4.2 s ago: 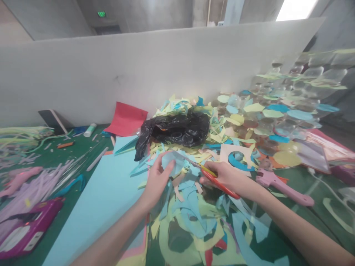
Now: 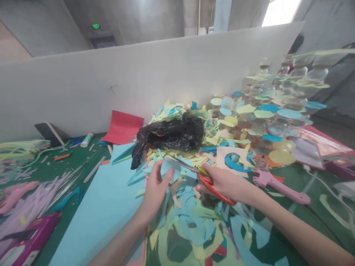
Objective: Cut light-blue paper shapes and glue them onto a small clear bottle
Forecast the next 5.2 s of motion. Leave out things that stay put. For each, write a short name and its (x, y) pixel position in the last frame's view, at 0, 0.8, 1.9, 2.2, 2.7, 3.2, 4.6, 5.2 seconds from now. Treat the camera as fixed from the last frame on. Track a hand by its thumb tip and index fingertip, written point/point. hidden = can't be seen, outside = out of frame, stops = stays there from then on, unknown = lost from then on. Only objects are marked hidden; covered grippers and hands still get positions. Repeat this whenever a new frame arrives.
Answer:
left hand: (172, 167)/(170, 164) (171, 166)/(166, 162) (174, 169)/(170, 162) (173, 170)/(172, 163) (172, 167)/(167, 160) (173, 169)/(170, 160) (166, 166)/(171, 162) (176, 176)/(177, 168)
right hand: (195, 188)/(206, 180) (195, 188)/(206, 180) (195, 187)/(207, 179) (194, 184)/(209, 180) (196, 186)/(208, 178) (195, 178)/(213, 178) (195, 184)/(208, 178) (196, 179)/(207, 173)

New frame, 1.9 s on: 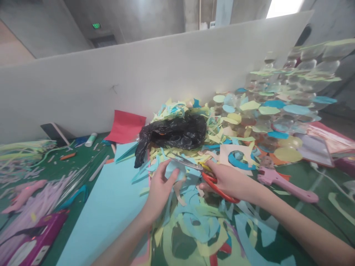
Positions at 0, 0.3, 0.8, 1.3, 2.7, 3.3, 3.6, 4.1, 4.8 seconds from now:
small clear bottle: (179, 177) (178, 178) (176, 177) (179, 176) hidden (176, 179) (179, 183) (182, 188) (185, 189)
left hand: (177, 167)/(173, 160) (176, 168)/(175, 161) (175, 165)/(170, 158) (176, 167)/(172, 158) (169, 164)/(173, 161) (179, 174)/(180, 166) (183, 183)/(186, 174) (189, 189)/(189, 176) (189, 190)/(192, 177)
right hand: (198, 185)/(211, 177) (197, 182)/(213, 178) (199, 184)/(211, 176) (199, 176)/(216, 176) (198, 182)/(211, 176) (199, 177)/(210, 171) stops

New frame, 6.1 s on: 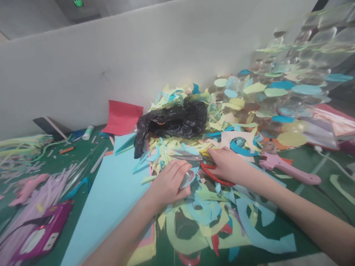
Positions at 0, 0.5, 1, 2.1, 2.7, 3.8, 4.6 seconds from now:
red and yellow scissors: (203, 159) (203, 159) (204, 155) (203, 151) (198, 154) stops
small light-blue paper cutout: hidden (188, 174) (181, 171) (166, 153) (185, 163) (190, 166) (195, 145)
left hand: (188, 183)/(193, 168) (179, 175)/(188, 163) (174, 168)/(180, 159) (162, 152)/(161, 148) (179, 161)/(179, 161) (183, 163)/(184, 175) (170, 158)/(175, 163)
right hand: (201, 168)/(211, 163) (200, 171)/(213, 165) (202, 164)/(212, 160) (202, 160)/(209, 159) (199, 160)/(200, 164) (195, 162)/(206, 170) (202, 147)/(209, 156)

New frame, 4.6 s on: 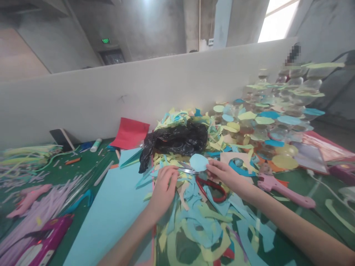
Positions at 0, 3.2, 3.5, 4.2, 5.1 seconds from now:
pink hot glue gun: (277, 187) (235, 184) (228, 190) stops
left hand: (175, 174)/(179, 178) (196, 196)/(190, 187) stops
right hand: (205, 164)/(211, 173) (226, 195)/(221, 196) (222, 201)/(217, 198) unknown

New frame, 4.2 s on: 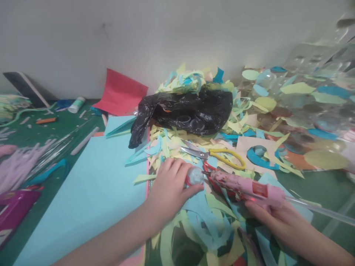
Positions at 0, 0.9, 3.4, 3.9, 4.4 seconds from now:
pink hot glue gun: (256, 192) (257, 193) hidden (249, 182) (248, 182)

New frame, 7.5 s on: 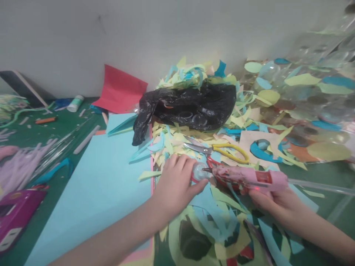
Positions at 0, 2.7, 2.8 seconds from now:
pink hot glue gun: (262, 180) (314, 197) (314, 197)
left hand: (206, 180)/(198, 169) (200, 181)/(191, 172) (200, 181)/(192, 171)
right hand: (247, 192)/(240, 196) (213, 116)/(201, 120) (186, 111)/(177, 115)

